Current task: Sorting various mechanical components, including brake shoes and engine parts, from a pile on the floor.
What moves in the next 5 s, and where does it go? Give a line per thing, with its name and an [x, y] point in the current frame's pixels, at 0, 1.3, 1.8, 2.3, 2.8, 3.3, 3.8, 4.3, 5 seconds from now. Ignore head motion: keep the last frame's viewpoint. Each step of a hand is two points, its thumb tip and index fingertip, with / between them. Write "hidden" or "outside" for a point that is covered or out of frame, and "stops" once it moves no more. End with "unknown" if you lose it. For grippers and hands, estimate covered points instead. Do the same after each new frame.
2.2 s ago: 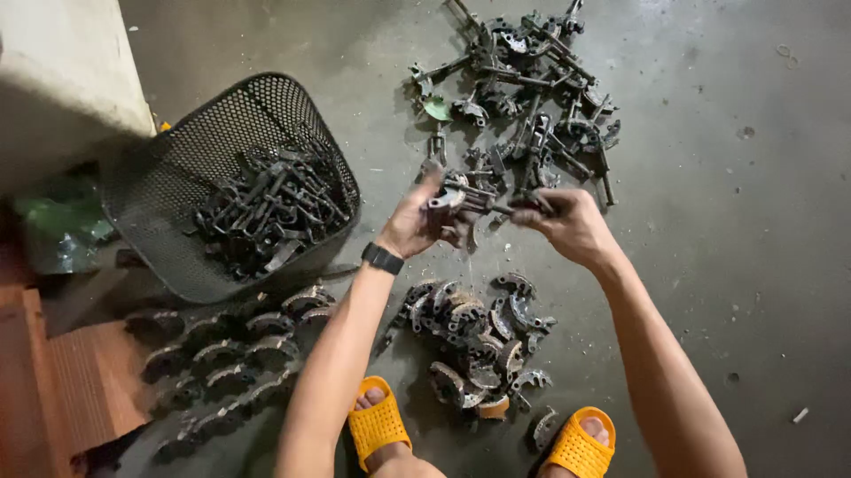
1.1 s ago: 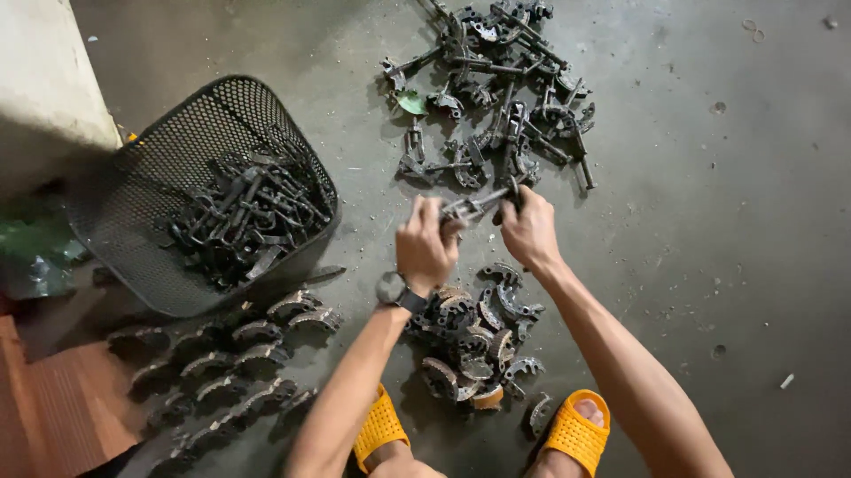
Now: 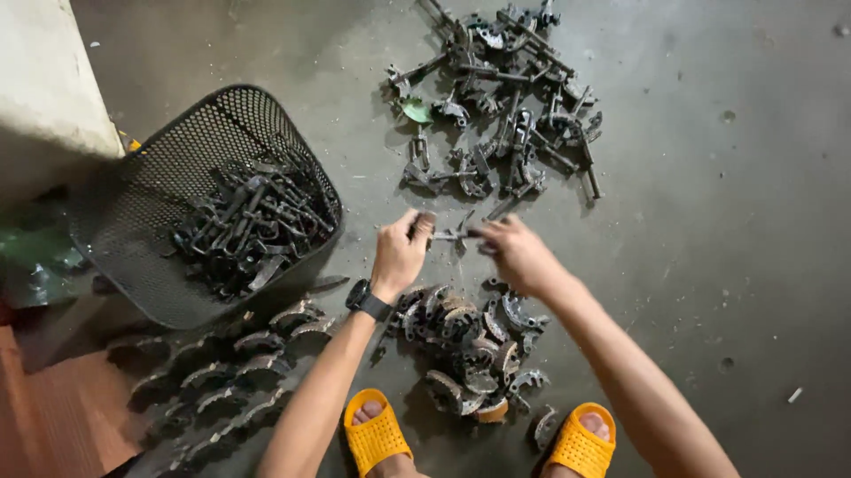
metal screw clamp used as a tool: [495, 239] [508, 192] [509, 193] [505, 179] [525, 168] [513, 188] [505, 186] [505, 178] [609, 177]
dark metal screw clamp: [452, 236] [495, 174] [491, 174] [498, 203] [480, 189] [484, 182] [502, 192] [527, 205] [527, 205]
curved brake shoe: [423, 228] [467, 202] [471, 192] [471, 202] [451, 217] [462, 205] [470, 202] [463, 190] hidden
left hand: [433, 214]/[426, 225] [470, 194]/[463, 207] [476, 192]/[470, 207] [483, 192]/[464, 209] [456, 211]/[449, 230] [461, 208]/[461, 220] [471, 203]/[470, 209] [459, 191]/[466, 209] [454, 225]/[454, 212]
right hand: [491, 242]/[474, 222] [514, 218]/[530, 223] [520, 209]/[525, 209] [514, 207]/[531, 223] [527, 194]/[528, 214] [517, 203]/[519, 199] [512, 213]/[524, 223] [510, 198]/[516, 208] [606, 153]/[602, 139]

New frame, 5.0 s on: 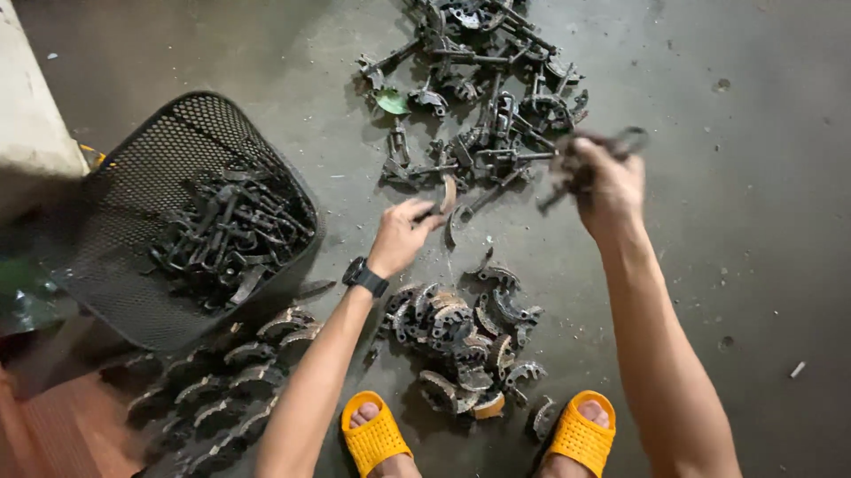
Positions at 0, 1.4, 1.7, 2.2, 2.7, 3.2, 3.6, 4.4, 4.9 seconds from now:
metal screw clamp used as a tool: [598, 162] [517, 225] [512, 227] [509, 231] [487, 207] [501, 226] [503, 239] [494, 189] [477, 187]
dark metal screw clamp: [539, 157] [437, 216] [450, 232] [454, 234] [452, 224] [446, 229] [447, 236] [460, 150] [471, 149]
curved brake shoe: [572, 166] [397, 251] [412, 268] [428, 273] [427, 265] [402, 233] [420, 226] [434, 188] [436, 190]
left hand: [439, 219]/[439, 206] [412, 248]/[413, 245] [427, 268]/[420, 250] [447, 287]/[431, 242] [447, 276]/[410, 236] [416, 224]/[409, 238] [433, 218]/[420, 227] [437, 186]/[438, 209] [426, 187]/[436, 202]
right hand: [595, 136]/[590, 120] [498, 211]/[490, 206] [489, 226]/[493, 234] [485, 232]/[486, 232] [483, 216]/[483, 219] [489, 224]/[473, 206] [477, 238]/[479, 228] [500, 214]/[504, 207] [486, 207]/[506, 215]

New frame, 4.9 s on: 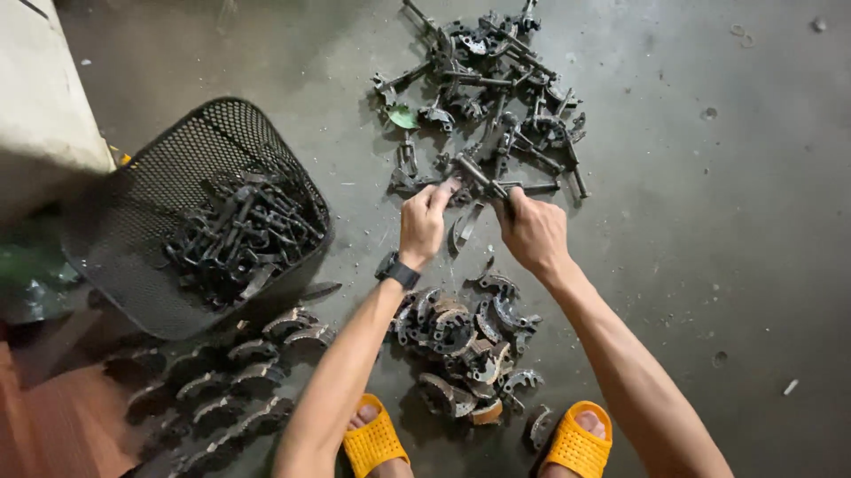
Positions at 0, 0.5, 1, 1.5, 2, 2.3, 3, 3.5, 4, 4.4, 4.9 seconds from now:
metal screw clamp used as a tool: [488, 183] [504, 231] [484, 167] [485, 195] [523, 201] [561, 210] [503, 218] [503, 258] [503, 216] [504, 221] [490, 225]
dark metal screw clamp: [481, 153] [465, 166] [479, 171] [469, 180] [473, 189] stops
curved brake shoe: [449, 187] [448, 191] [456, 195] [448, 195] [415, 162] [451, 235] hidden hidden hidden hidden hidden
dark metal screw clamp: [440, 175] [440, 175] [440, 175] [440, 175] [440, 175] [440, 175] [433, 177] [417, 163] [435, 211] [454, 227] [443, 218]
curved brake shoe: hidden hidden hidden hidden hidden hidden [445, 173] [423, 184] [404, 238] [424, 257] [403, 223]
left hand: [440, 184]/[448, 199] [437, 188]/[443, 208] [448, 198]/[449, 201] [439, 198]/[447, 209] [418, 179]/[422, 174] [434, 249]/[441, 238] [466, 186]/[441, 181] [422, 172]/[429, 161] [427, 238]/[418, 229] [446, 262]/[435, 246] [420, 224]/[400, 212]
right hand: [496, 202]/[514, 209] [491, 220]/[500, 218] [488, 189]/[506, 205] [494, 215]/[497, 221] [507, 198]/[508, 205] [548, 181]/[542, 178] [486, 213]/[484, 219] [479, 250]/[488, 253] [480, 217]/[479, 224] [481, 229]/[479, 237] [473, 229]/[469, 234]

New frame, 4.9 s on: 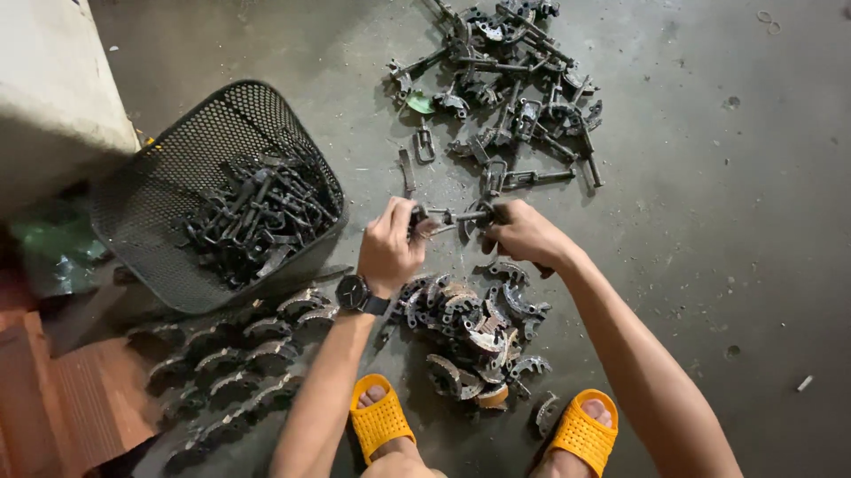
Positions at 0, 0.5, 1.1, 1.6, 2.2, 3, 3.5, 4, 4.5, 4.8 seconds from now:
metal screw clamp used as a tool: [505, 226] [522, 192] [491, 237] [524, 229] [530, 165] [600, 195] [628, 166] [546, 209] [519, 209] [521, 211]
dark metal screw clamp: [459, 218] [450, 203] [453, 232] [455, 206] [470, 185] [424, 197] stops
curved brake shoe: [419, 222] [410, 228] [427, 218] [433, 219] [464, 193] [462, 239] hidden hidden hidden hidden
dark metal screw clamp: [589, 151] [589, 151] [589, 151] [589, 151] [589, 151] [585, 171] [577, 183] [451, 185] [464, 210] [467, 216]
curved brake shoe: [590, 117] [590, 117] [590, 117] [590, 117] [590, 117] [585, 131] [557, 193] [421, 214] [433, 229] [442, 237]
left hand: [436, 222]/[416, 210] [400, 189]/[418, 211] [443, 208]/[426, 226] [436, 225]/[432, 220] [480, 197]/[480, 184] [479, 261]/[462, 246] [492, 224]/[491, 171] [425, 194]/[436, 203] [439, 228]/[434, 217] [456, 242]/[438, 217]
right hand: [488, 229]/[484, 234] [517, 181]/[516, 172] [481, 246]/[482, 231] [535, 199]/[523, 217] [531, 191]/[533, 183] [587, 198]/[597, 185] [605, 147]/[606, 167] [526, 190]/[523, 196] [495, 207]/[503, 219] [499, 212]/[508, 221]

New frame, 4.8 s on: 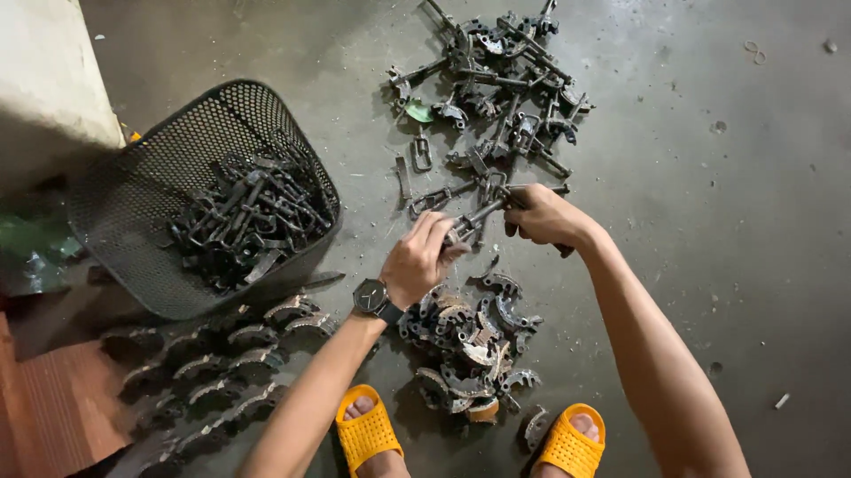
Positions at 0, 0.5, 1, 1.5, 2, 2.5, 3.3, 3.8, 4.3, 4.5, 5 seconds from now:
metal screw clamp used as a tool: [529, 215] [503, 207] [498, 239] [524, 217] [502, 197] [484, 187] [547, 214] [491, 176] [500, 186] [527, 211] [508, 234]
dark metal screw clamp: [476, 218] [469, 215] [465, 239] [454, 200] [445, 227] [444, 237] [442, 222] hidden hidden hidden hidden
curved brake shoe: [453, 238] [433, 227] [442, 225] [428, 208] [445, 204] [455, 195] [469, 319] hidden hidden hidden hidden
dark metal screw clamp: hidden hidden hidden hidden hidden hidden [497, 158] [489, 149] [464, 187] [440, 201] [465, 229]
curved brake shoe: hidden hidden hidden hidden hidden hidden [467, 168] [463, 165] [432, 192] [406, 202] [445, 242]
left hand: [467, 243]/[449, 218] [462, 243]/[438, 222] [454, 219]/[440, 232] [438, 195]/[434, 220] [450, 197]/[447, 219] [451, 203]/[452, 216] [455, 333]/[466, 317] [451, 214]/[447, 211] [442, 182]/[451, 192] [414, 193]/[425, 205] [467, 248]/[446, 222]
right hand: [508, 215]/[515, 224] [497, 220]/[493, 209] [496, 252]/[489, 239] [518, 198]/[511, 216] [504, 219]/[509, 223] [494, 208]/[509, 216] [530, 200]/[528, 206] [480, 177]/[485, 172] [484, 189]/[484, 163] [514, 191]/[501, 192] [482, 237]/[480, 245]

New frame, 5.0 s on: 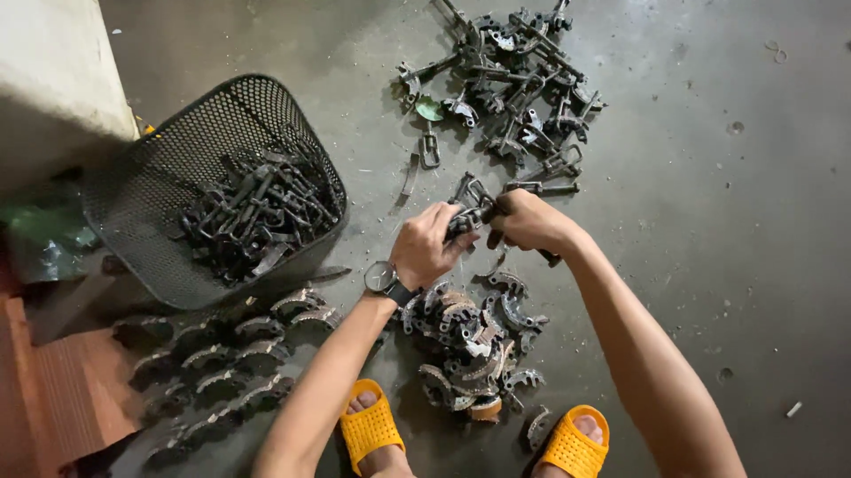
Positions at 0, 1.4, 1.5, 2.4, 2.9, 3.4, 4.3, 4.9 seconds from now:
metal screw clamp used as a tool: [519, 223] [542, 233] [525, 235] [550, 209] [521, 198] [533, 168] [569, 209] [573, 185]
dark metal screw clamp: [476, 216] [471, 206] [482, 214] [467, 207] [472, 176] [488, 177] [477, 189] [477, 189]
curved brake shoe: [456, 227] [445, 193] [453, 199] [443, 205] [455, 187] [472, 173] [467, 292] hidden
left hand: [478, 234]/[457, 209] [445, 178]/[450, 208] [454, 185]/[458, 210] [443, 211]/[438, 211] [465, 187]/[450, 192] [477, 178]/[461, 178] [446, 312]/[454, 288] [446, 195]/[411, 172]
right hand: [493, 225]/[491, 234] [535, 188]/[519, 197] [516, 196]/[498, 219] [547, 195]/[539, 202] [526, 208]/[530, 201] [531, 186]/[540, 201] [552, 187]/[551, 192] [570, 185]/[570, 168]

